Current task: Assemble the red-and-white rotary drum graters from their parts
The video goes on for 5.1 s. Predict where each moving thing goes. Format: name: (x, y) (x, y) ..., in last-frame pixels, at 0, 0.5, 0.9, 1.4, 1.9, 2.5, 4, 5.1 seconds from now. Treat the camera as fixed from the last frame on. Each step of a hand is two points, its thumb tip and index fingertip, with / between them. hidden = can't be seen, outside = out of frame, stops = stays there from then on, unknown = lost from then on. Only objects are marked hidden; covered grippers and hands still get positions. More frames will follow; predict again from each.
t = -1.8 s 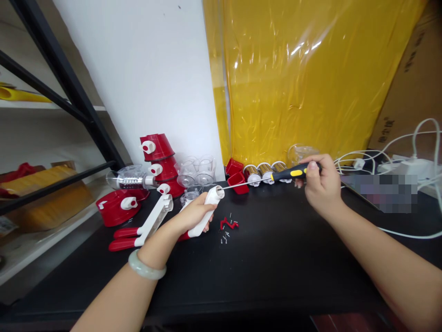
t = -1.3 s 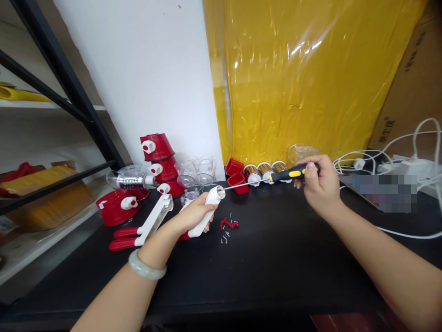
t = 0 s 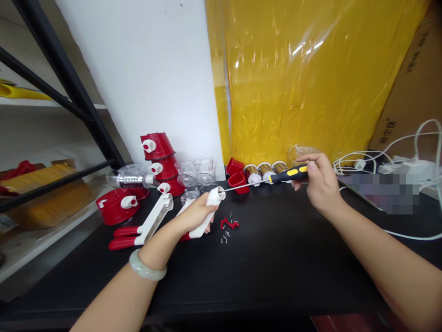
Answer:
black and yellow screwdriver: (278, 177) (276, 178) (272, 177) (273, 179) (271, 181) (297, 172) (294, 178) (288, 179)
white crank handle with red grip: (208, 210) (206, 209) (206, 210) (206, 210) (206, 211) (200, 190) (198, 191) (196, 188)
left hand: (218, 208)/(217, 201) (215, 207)/(215, 201) (215, 208)/(215, 201) (215, 208)/(215, 201) (214, 209)/(214, 203) (209, 189)/(205, 182) (209, 191)/(202, 180) (207, 188)/(198, 176)
right hand: (304, 164)/(299, 163) (303, 172)/(306, 158) (296, 171)/(300, 158) (289, 171)/(289, 163) (289, 169)/(287, 174) (350, 157)/(320, 168) (349, 160)/(317, 170) (338, 173)/(316, 171)

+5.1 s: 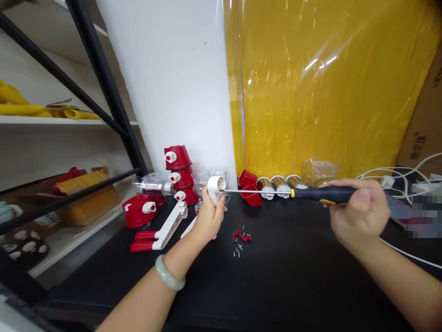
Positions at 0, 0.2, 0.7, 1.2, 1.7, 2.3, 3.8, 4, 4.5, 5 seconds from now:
black and yellow screwdriver: (304, 194) (302, 194) (295, 189) (292, 188) (284, 190) (283, 194) (279, 195) (275, 193) (276, 195) (279, 195)
white crank handle with red grip: (212, 197) (212, 198) (211, 196) (208, 195) (205, 194) (204, 192) (197, 193) (194, 192) (193, 192) (199, 194)
left hand: (222, 198)/(214, 185) (223, 198)/(214, 185) (220, 196)/(212, 184) (216, 195)/(207, 183) (213, 193)/(204, 181) (210, 192)/(202, 181) (205, 189)/(196, 181) (203, 188)/(194, 180) (203, 189)/(193, 178) (206, 190)/(197, 180)
right hand: (358, 190)/(334, 186) (357, 200)/(336, 189) (341, 184)/(325, 178) (332, 191)/(330, 181) (323, 192)/(317, 182) (308, 194)/(307, 193) (309, 196)/(304, 189) (300, 203)/(298, 190) (305, 200)/(301, 185) (308, 189)/(301, 196)

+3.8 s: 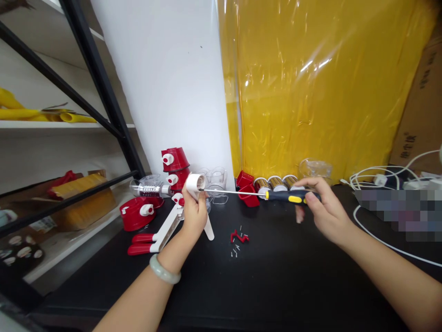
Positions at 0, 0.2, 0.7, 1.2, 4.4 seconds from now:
right hand: (303, 196)/(299, 189) (294, 203)/(292, 190) (299, 200)/(296, 185) (302, 190)/(296, 196) (287, 196)/(286, 186)

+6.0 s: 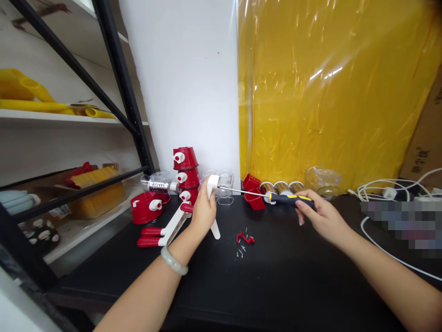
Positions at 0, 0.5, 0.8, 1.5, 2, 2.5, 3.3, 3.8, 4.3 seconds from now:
black and yellow screwdriver: (277, 197) (275, 197) (277, 200) (279, 199) (277, 197) (278, 196) (280, 196) (290, 193) (312, 190)
white crank handle with red grip: (210, 194) (209, 193) (211, 193) (213, 196) (212, 196) (213, 197) (214, 196) (219, 197) (209, 194)
left hand: (214, 193)/(209, 177) (213, 193)/(208, 178) (214, 193)/(210, 177) (215, 195)/(211, 179) (216, 195)/(210, 181) (216, 196)/(211, 182) (216, 196)/(213, 180) (222, 199)/(220, 183) (216, 191)/(209, 184)
right hand: (294, 201)/(294, 202) (290, 206)/(291, 195) (294, 198)/(295, 212) (296, 198)/(296, 205) (295, 198)/(293, 196) (294, 202)/(295, 200) (296, 196)/(300, 204) (309, 189)/(311, 196) (329, 180)/(332, 192)

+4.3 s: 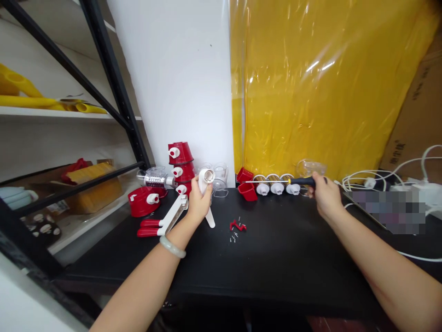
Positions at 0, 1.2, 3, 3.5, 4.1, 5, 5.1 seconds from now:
black and yellow screwdriver: (296, 181) (274, 202) (255, 207) stops
white crank handle with red grip: (203, 187) (208, 193) hidden (209, 200) (188, 214) (205, 202) (206, 200)
red grater base with white knob: (180, 152) (180, 152) (180, 152) (180, 152) (178, 157) (279, 205) (283, 213)
left hand: (210, 185)/(203, 177) (217, 189)/(212, 185) unknown
right hand: (312, 172)/(315, 183) (282, 207)/(281, 198) (239, 193)/(238, 193) (187, 157)/(188, 146) (157, 151)/(178, 139) (275, 199)/(275, 172) (281, 210)/(280, 184)

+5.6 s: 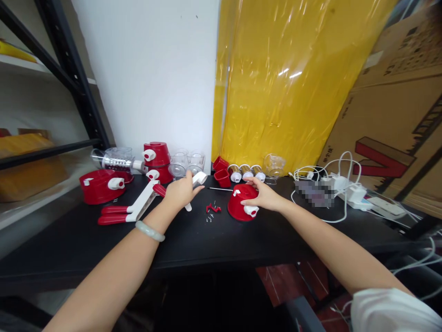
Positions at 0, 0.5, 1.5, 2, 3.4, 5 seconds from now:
white crank handle with red grip: (185, 186) (191, 191) (190, 190) (189, 198) stops
clear plastic grater housing: (274, 166) (274, 166) (288, 148) (243, 164) (253, 171) hidden
left hand: (203, 186)/(191, 180) (202, 193)/(201, 184) (213, 188)/(210, 172) (264, 187)/(231, 154) (249, 204)/(241, 187) (250, 203)/(240, 188)
right hand: (242, 204)/(243, 181) (269, 156)/(279, 148) (306, 141)/(308, 133) (267, 162)/(247, 164) (256, 167)/(247, 148) unknown

